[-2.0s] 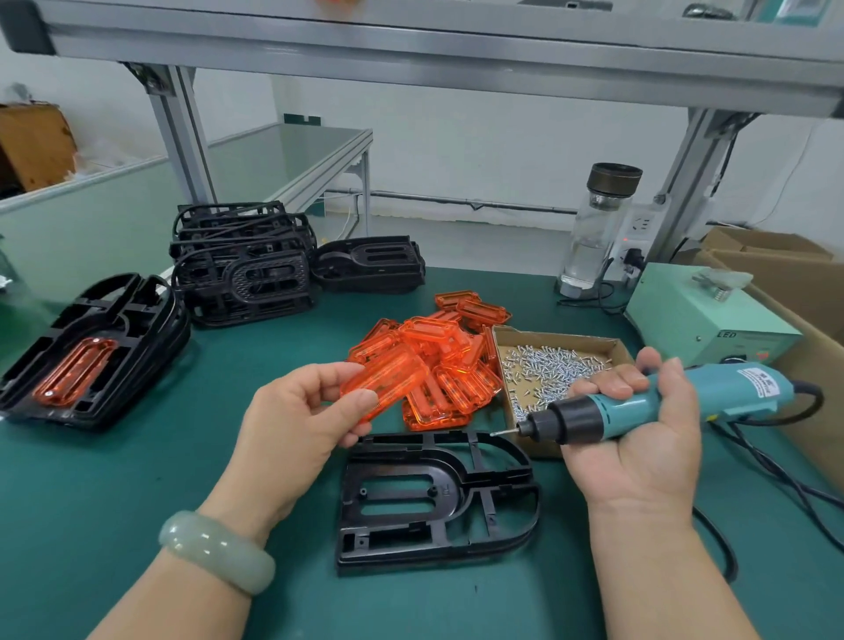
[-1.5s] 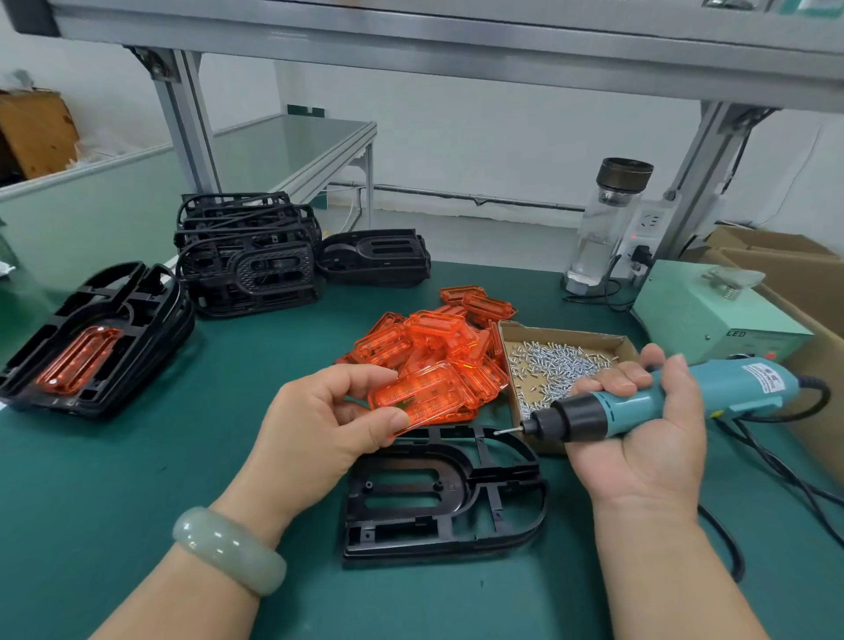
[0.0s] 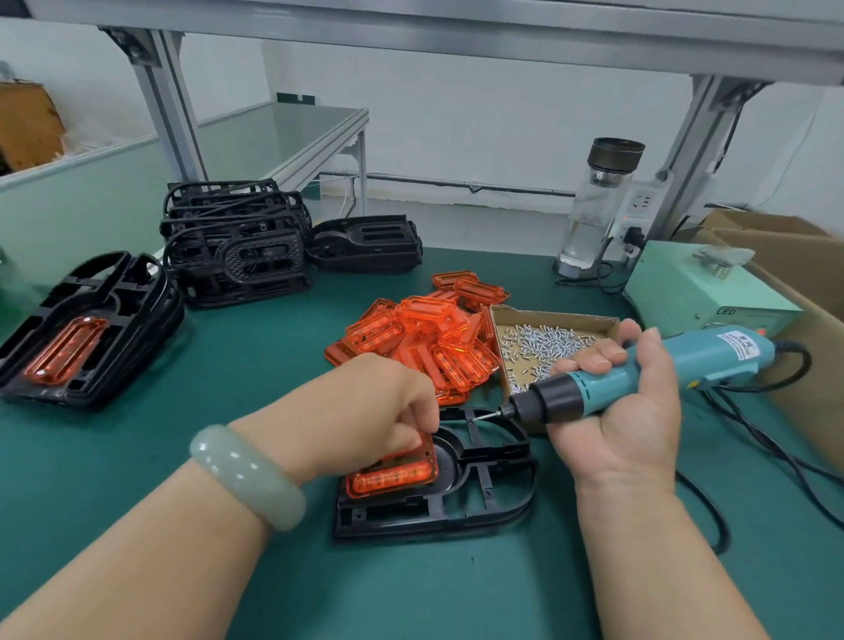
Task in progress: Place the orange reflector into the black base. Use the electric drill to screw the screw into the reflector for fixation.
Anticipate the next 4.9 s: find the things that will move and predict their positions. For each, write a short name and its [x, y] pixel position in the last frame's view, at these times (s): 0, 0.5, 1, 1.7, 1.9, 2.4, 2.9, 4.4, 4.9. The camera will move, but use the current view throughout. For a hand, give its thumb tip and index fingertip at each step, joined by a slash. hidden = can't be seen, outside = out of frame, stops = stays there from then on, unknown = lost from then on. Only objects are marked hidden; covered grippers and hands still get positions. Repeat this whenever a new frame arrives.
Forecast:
orange reflector: [392, 470] [406, 471] [431, 475] [440, 478] stops
teal electric screwdriver: [642, 373] [643, 372] [659, 374] [655, 376] [653, 375] [654, 378] [655, 378] [647, 377] [636, 382]
small silver screw: hidden hidden hidden hidden hidden hidden hidden [413, 399] [439, 400]
left hand: [423, 430]/[441, 424] [429, 434]/[437, 435] [420, 461]/[436, 453] [546, 361]/[566, 337] [545, 371]/[548, 380] [556, 371]/[554, 376] [571, 359]/[576, 356] [417, 407]/[416, 379] [428, 406]/[447, 407]
right hand: [642, 327]/[628, 327] [640, 326]/[626, 326] [657, 326]/[646, 328] [650, 331]/[648, 324] [645, 331]/[642, 322] [648, 333]/[643, 323] [651, 332]/[647, 324] [625, 330]/[630, 333] [629, 329]/[625, 335]

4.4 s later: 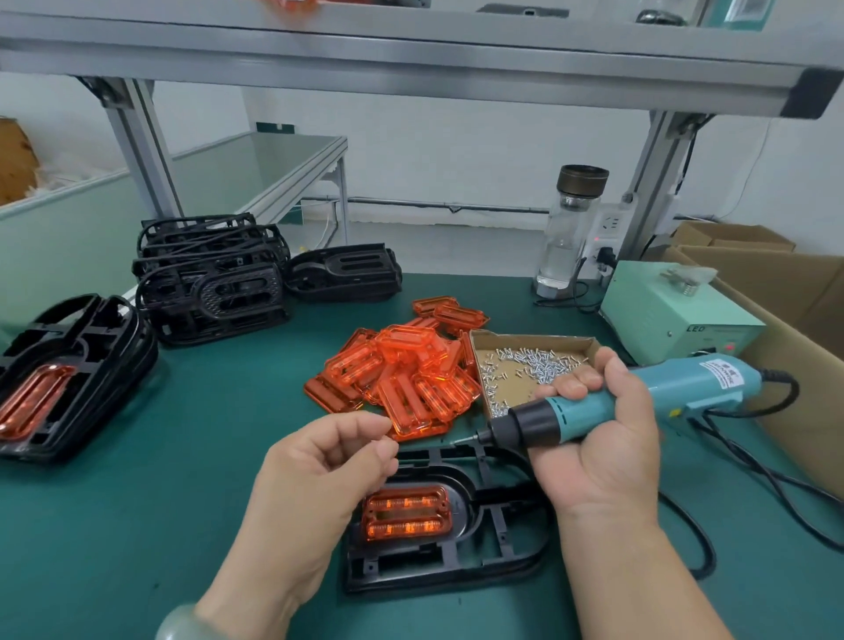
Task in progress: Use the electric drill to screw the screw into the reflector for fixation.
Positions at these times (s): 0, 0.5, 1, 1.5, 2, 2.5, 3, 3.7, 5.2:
teal electric screwdriver: [624, 401] [612, 408] [611, 408] [607, 407] [607, 405] [611, 404] [612, 405] [614, 406] [624, 366]
small silver screw: [393, 437] [417, 438] [422, 450] [423, 452] [426, 454] [429, 456] [432, 455] [431, 457] [443, 503]
left hand: [397, 444]/[395, 416] [407, 445]/[426, 445] [417, 458]/[433, 459] [422, 460]/[439, 461] [423, 460]/[438, 465] [427, 452]/[441, 453] [431, 449]/[441, 455] [428, 461]/[431, 440] [424, 497]/[440, 486]
right hand: [600, 355]/[605, 358] [602, 356]/[599, 361] [600, 359]/[594, 356] [589, 358]/[590, 363] [584, 354]/[588, 361] [583, 357]/[589, 356] [587, 360]/[591, 357] [589, 361]/[591, 361] [541, 358]/[553, 348]

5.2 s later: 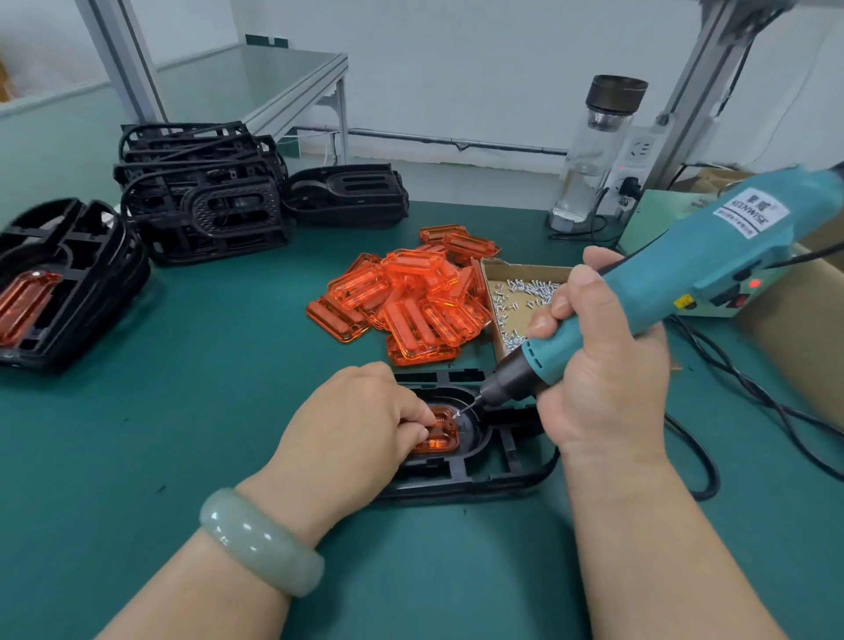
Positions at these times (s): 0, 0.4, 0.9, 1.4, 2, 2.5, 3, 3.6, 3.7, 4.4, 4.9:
teal electric screwdriver: [659, 278] [653, 272] [644, 261] [626, 247] [612, 237] [604, 232] [619, 252] [628, 256] [630, 256] [628, 293] [636, 302]
left hand: [431, 415]/[446, 406] [431, 416]/[446, 407] [432, 417]/[448, 409] [431, 415]/[446, 406] [433, 413]/[445, 402] [432, 411]/[447, 403] [434, 411]/[447, 401] [436, 415]/[449, 405] [436, 415]/[449, 405] [433, 417]/[444, 418] [471, 310]/[488, 286]
right hand: [566, 271]/[580, 261] [558, 269]/[574, 256] [549, 272]/[563, 251] [520, 271]/[533, 245] [505, 278]/[513, 256] [482, 284]/[508, 273] [518, 281]/[525, 249] [528, 280]/[532, 253] [531, 280]/[531, 252] [573, 273]/[565, 256] [605, 268]/[584, 258]

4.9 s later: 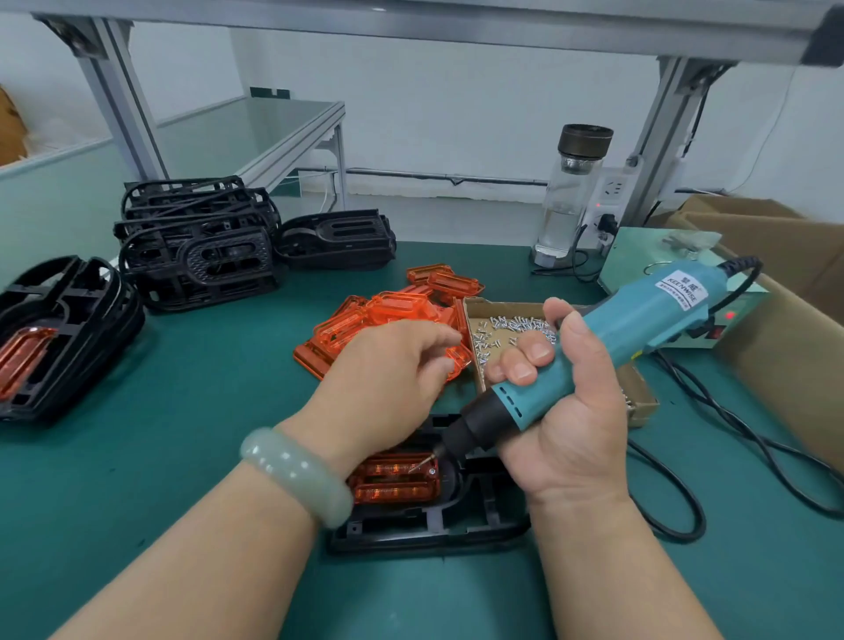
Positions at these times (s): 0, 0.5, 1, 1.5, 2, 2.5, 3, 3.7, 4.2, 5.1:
teal electric screwdriver: [593, 350] [615, 353] [613, 344] [604, 348] [602, 346] [606, 349] [607, 354] [590, 356] [602, 369] [605, 372]
small silver screw: hidden hidden hidden hidden hidden hidden [431, 328] hidden hidden [422, 407]
left hand: [447, 355]/[464, 330] [538, 350]/[535, 348] [524, 358]/[517, 357] [511, 346]/[524, 360] [516, 344]/[538, 345] [545, 333]/[544, 337] [428, 303]/[447, 316] [377, 376]/[386, 359] [392, 398]/[400, 389] [421, 413]/[440, 412]
right hand: [561, 318]/[545, 307] [598, 316]/[584, 300] [598, 316]/[586, 299] [592, 321]/[579, 307] [581, 316]/[566, 301] [587, 315]/[573, 304] [597, 315]/[582, 309] [572, 320]/[564, 314] [584, 322]/[583, 323] [607, 324]/[595, 330]

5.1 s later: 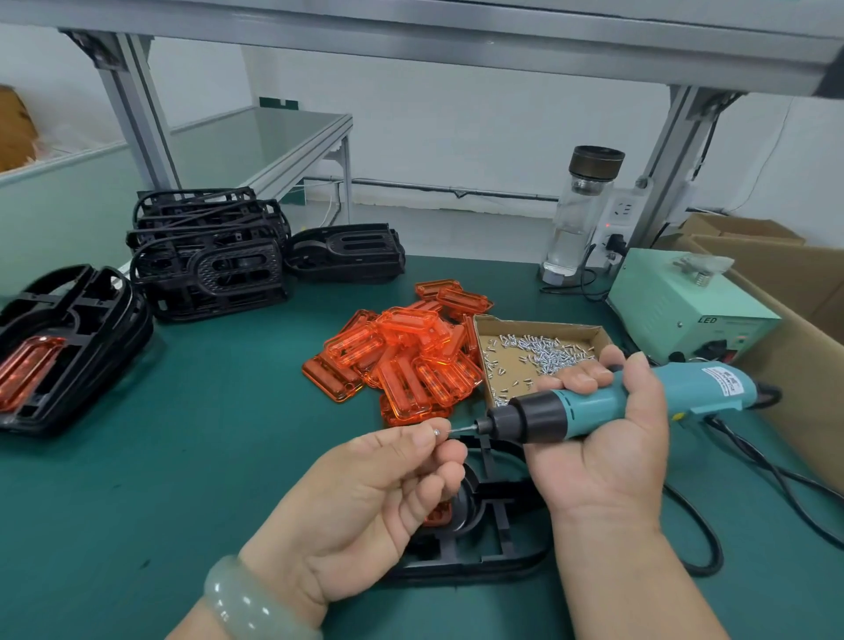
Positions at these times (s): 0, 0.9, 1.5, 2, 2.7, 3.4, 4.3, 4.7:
orange reflector: [438, 512] [438, 512] [438, 512] [438, 512] [438, 512] [452, 517] [454, 525] [454, 525]
black plastic base: [459, 515] [459, 515] [459, 515] [459, 515] [442, 513] [486, 527] [474, 542] [474, 542]
teal electric screwdriver: [624, 400] [629, 399] [633, 398] [634, 399] [638, 396] [628, 383] [606, 369] [594, 367]
small silver screw: [443, 496] [443, 496] [443, 496] [443, 496] [443, 496] [493, 512] stops
small silver screw: [439, 431] [446, 436] [446, 434] [444, 433] [437, 442] [430, 468] [430, 497] [428, 503]
left hand: [437, 438]/[457, 437] [444, 439]/[458, 442] [432, 430]/[446, 449] [438, 430]/[449, 434] [375, 496]/[368, 475] [425, 530]/[431, 480] [427, 537]/[430, 491] [427, 537]/[430, 488]
right hand: [627, 351]/[614, 355] [623, 348]/[616, 353] [616, 344]/[614, 353] [620, 345]/[616, 352] [611, 344]/[612, 353] [582, 339]/[589, 350] [543, 348]/[551, 342] [530, 351]/[535, 343]

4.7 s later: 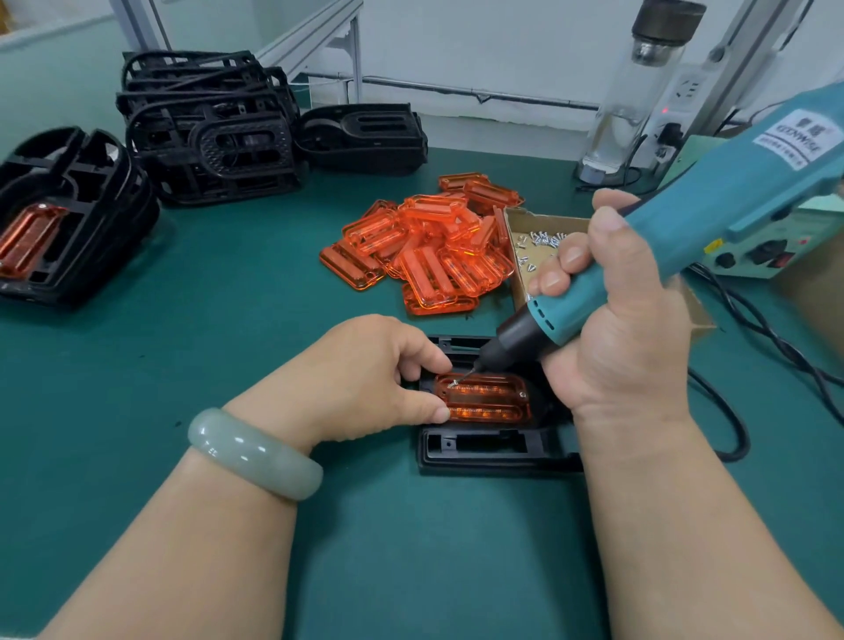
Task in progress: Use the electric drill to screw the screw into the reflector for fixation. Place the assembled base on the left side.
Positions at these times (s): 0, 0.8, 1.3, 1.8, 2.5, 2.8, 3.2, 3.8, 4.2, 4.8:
orange reflector: [484, 399] [484, 399] [484, 399] [484, 399] [484, 399] [484, 399] [484, 399] [484, 399] [503, 401] [303, 370]
black plastic base: [508, 410] [508, 410] [508, 410] [508, 410] [508, 410] [508, 410] [508, 410] [508, 410] [546, 410] [340, 347]
teal electric screwdriver: [662, 230] [655, 204] [633, 145] [632, 147] [630, 159] [645, 171] [667, 182] [735, 226] [716, 260] [679, 277]
left hand: [453, 413]/[457, 370] [452, 409]/[459, 366] [460, 411]/[453, 377] [470, 415]/[438, 384] [470, 414]/[443, 379] [470, 416]/[448, 378] [470, 419]/[451, 382] [467, 414]/[461, 378] [557, 451]/[547, 360] [367, 426]/[342, 307]
right hand: [587, 214]/[592, 205] [549, 217]/[558, 196] [470, 219]/[481, 182] [497, 225]/[492, 184] [474, 243]/[502, 213] [490, 242]/[511, 206] [509, 238]/[530, 196] [656, 192]/[668, 173] [733, 194]/[742, 197] [747, 202]/[748, 209]

